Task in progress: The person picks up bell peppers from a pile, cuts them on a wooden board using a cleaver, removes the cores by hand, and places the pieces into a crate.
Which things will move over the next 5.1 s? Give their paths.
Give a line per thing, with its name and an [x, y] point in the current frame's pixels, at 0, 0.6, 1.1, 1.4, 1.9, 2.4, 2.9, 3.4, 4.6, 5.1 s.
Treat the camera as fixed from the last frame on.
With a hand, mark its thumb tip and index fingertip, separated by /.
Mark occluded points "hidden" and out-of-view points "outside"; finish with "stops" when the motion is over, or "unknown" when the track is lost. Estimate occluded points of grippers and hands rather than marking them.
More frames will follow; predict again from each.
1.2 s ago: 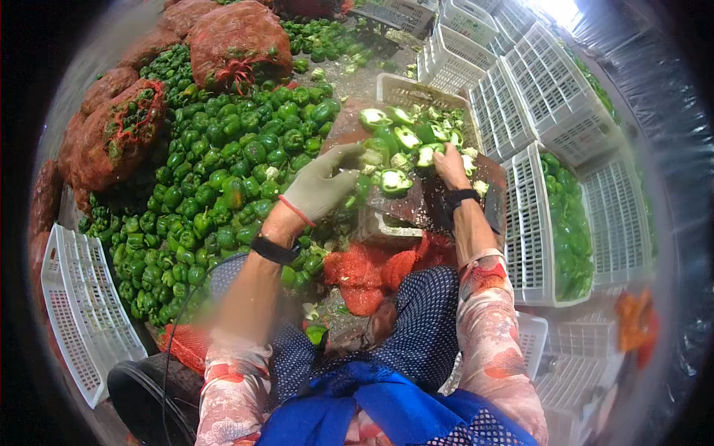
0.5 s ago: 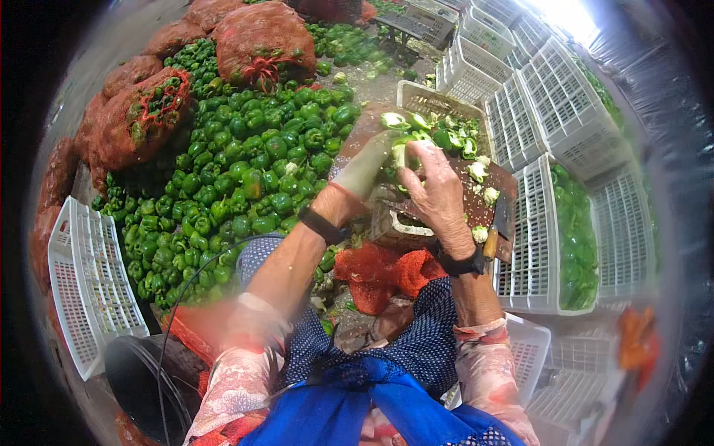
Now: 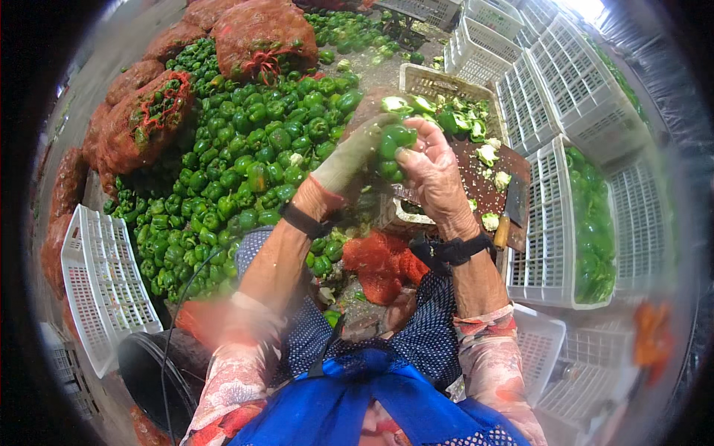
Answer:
cut green bell pepper: [394, 147] [372, 140] [366, 122] [358, 126] [354, 117] [375, 165] [518, 364] hidden hidden hidden
cut green bell pepper: hidden hidden hidden hidden hidden hidden [414, 170] [414, 170] [383, 147] [390, 159]
left hand: [385, 131]/[399, 120] [382, 135]/[376, 118] [378, 119]/[369, 99] [363, 125]/[362, 103] [353, 117]/[349, 96] [363, 130]/[397, 142] [360, 128]/[373, 128] [389, 142]/[395, 137] [371, 115]/[396, 114] [392, 133]/[399, 123]
right hand: [396, 154]/[401, 125] [376, 165]/[381, 121] [373, 150]/[381, 114] [356, 157]/[371, 117] [370, 139]/[382, 108] [398, 160]/[389, 137] [549, 319]/[554, 311] [462, 117]/[473, 114] [394, 161]/[392, 136] [387, 173]/[394, 141]

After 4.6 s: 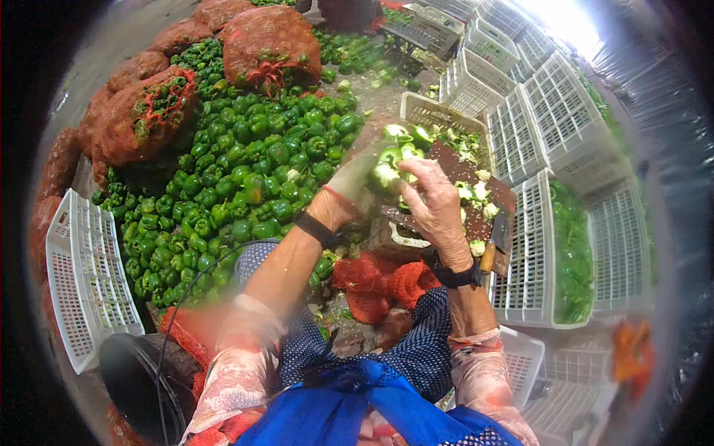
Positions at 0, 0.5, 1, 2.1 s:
left hand: [384, 143]/[405, 144] [398, 161]/[403, 151] [418, 176]/[415, 168] [403, 168]/[401, 167]
right hand: [401, 188]/[402, 165] [391, 198]/[398, 168] [405, 188]/[404, 172] [464, 182]/[468, 176]

